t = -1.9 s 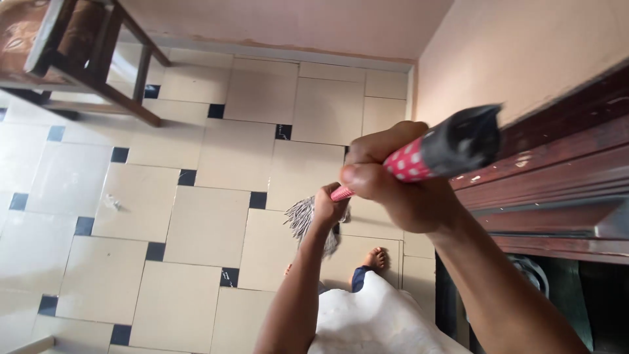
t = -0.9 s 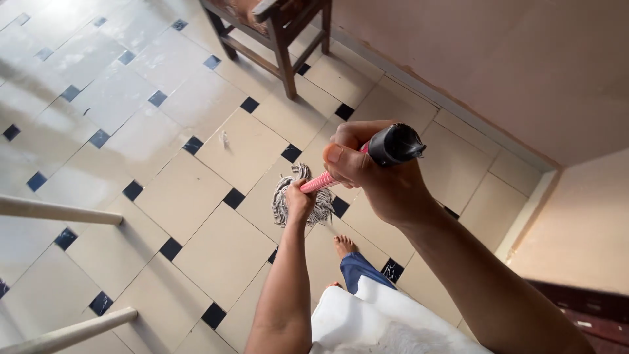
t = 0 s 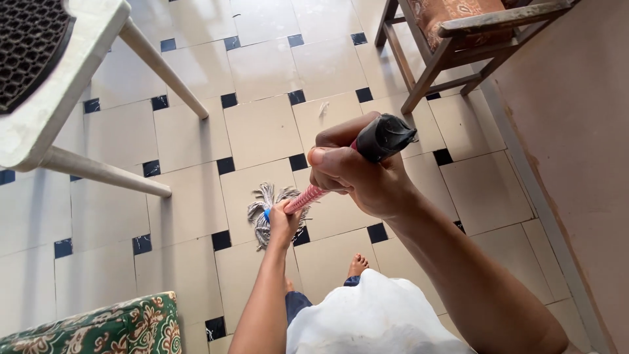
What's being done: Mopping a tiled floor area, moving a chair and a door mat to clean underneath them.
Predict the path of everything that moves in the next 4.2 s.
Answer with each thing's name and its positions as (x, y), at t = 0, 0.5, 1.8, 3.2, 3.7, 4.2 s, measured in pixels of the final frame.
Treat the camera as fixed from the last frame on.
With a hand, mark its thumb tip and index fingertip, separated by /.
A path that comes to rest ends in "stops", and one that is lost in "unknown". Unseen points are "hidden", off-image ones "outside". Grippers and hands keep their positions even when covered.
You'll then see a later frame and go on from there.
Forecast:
string mop with pink polka-dot handle: (299, 202) (244, 231) (50, 247) (193, 208) (232, 268) (290, 334)
left hand: (305, 206)/(301, 205) (281, 221)/(277, 223) (163, 234)/(159, 244) (259, 204)/(251, 211) (289, 261)/(279, 264) (331, 308)/(320, 309)
right hand: (321, 148)/(354, 175) (137, 217)/(187, 236) outside outside (26, 256)/(60, 310) outside

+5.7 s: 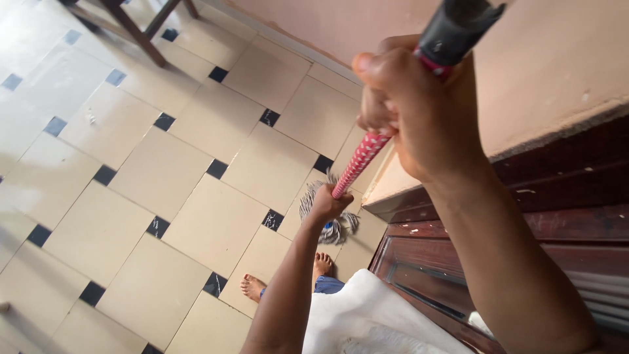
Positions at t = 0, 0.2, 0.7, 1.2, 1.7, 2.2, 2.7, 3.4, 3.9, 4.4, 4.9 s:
string mop with pink polka-dot handle: (346, 182) (307, 182) (218, 235) (99, 346) outside outside outside outside (32, 223) stops
left hand: (349, 196)/(345, 198) (311, 195)/(305, 200) (232, 236)/(227, 239) (126, 325)/(121, 328) outside outside outside outside outside outside outside
right hand: (367, 63)/(405, 107) (312, 70)/(353, 108) (85, 196)/(149, 201) outside unknown

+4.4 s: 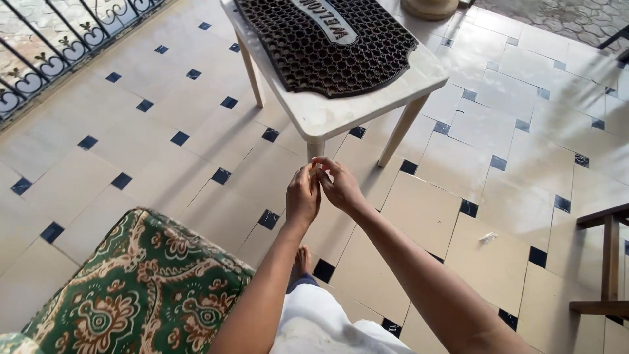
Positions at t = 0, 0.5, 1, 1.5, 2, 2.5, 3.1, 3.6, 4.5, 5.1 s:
white plastic table: (329, 34) (309, 54) (300, 44) (302, 50) (325, 71) (346, 92) (454, 156) (457, 181) (501, 259) (552, 286)
dark rubber WELCOME door mat: (322, 25) (304, 31) (294, 18) (295, 25) (323, 46) (356, 70) (474, 133) (476, 157) (492, 212) (554, 219)
left hand: (316, 172)/(314, 163) (328, 160)/(297, 154) (314, 148)/(283, 142) (315, 164)/(284, 153) (347, 174)/(307, 163) (389, 196)/(355, 189) (496, 313)/(453, 277) (512, 299)/(482, 293) (376, 117)/(363, 125) (433, 130)/(419, 133)
right hand: (319, 172)/(315, 158) (358, 153)/(378, 149) (350, 131)/(354, 144) (348, 138)/(357, 154) (398, 164)/(404, 180) (453, 181)/(454, 205) (607, 293)/(602, 327) outside (417, 145)/(430, 127) (486, 173)/(506, 161)

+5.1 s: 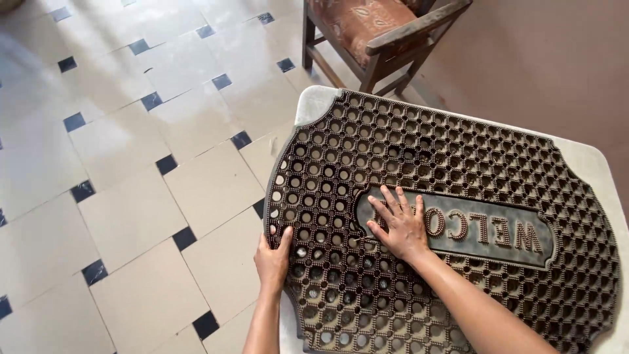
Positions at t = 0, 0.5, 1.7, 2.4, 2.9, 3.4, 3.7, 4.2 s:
white plastic table: (462, 236) (453, 224) (444, 209) (514, 220) (499, 254) (501, 264) (527, 247) (556, 257)
dark rubber WELCOME door mat: (452, 228) (440, 209) (471, 208) (566, 225) (528, 257) (521, 259) (544, 244) (559, 249)
left hand: (290, 229)/(275, 231) (276, 229)/(268, 232) (598, 304)/(606, 279) outside outside outside (476, 252)/(456, 229) (384, 231)/(375, 234)
right hand: (370, 223)/(372, 196) (355, 210)/(354, 186) (589, 277)/(612, 265) (628, 263)/(608, 278) outside outside (513, 245)/(523, 220) (435, 258)/(433, 235)

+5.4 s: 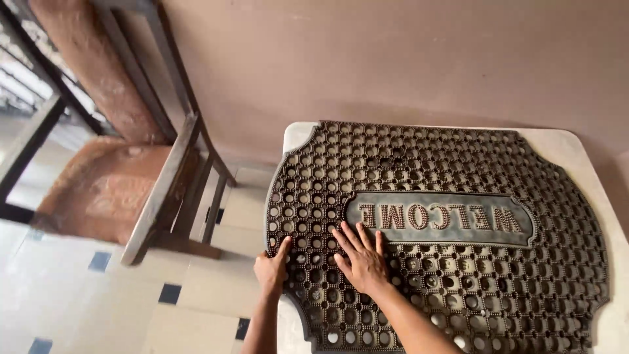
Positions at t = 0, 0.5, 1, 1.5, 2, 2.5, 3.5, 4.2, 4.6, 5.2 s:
white plastic table: (447, 231) (449, 189) (412, 178) (416, 158) (435, 183) stops
dark rubber WELCOME door mat: (437, 221) (435, 179) (409, 171) (413, 150) (432, 177) stops
wooden armchair with brown cushions: (113, 167) (113, 167) (113, 167) (113, 167) (113, 167) (113, 167) (113, 167) (140, 111) (107, 82) (131, 85)
left hand: (288, 239)/(279, 255) (329, 196)/(303, 181) (465, 299)/(457, 248) (453, 279)/(457, 225) (428, 293)/(419, 254) (210, 321)/(186, 298) (124, 132)/(108, 113) (112, 155)/(96, 140) (132, 57)/(129, 57) (151, 56)/(152, 65)
right hand: (333, 254)/(332, 229) (374, 221)/(378, 198) (532, 256)/(557, 278) (533, 249)/(530, 277) (447, 238)/(482, 224) (223, 288)/(236, 250) (163, 114)/(171, 90) (171, 62)/(212, 69) (167, 54)/(205, 61) (179, 61)/(223, 75)

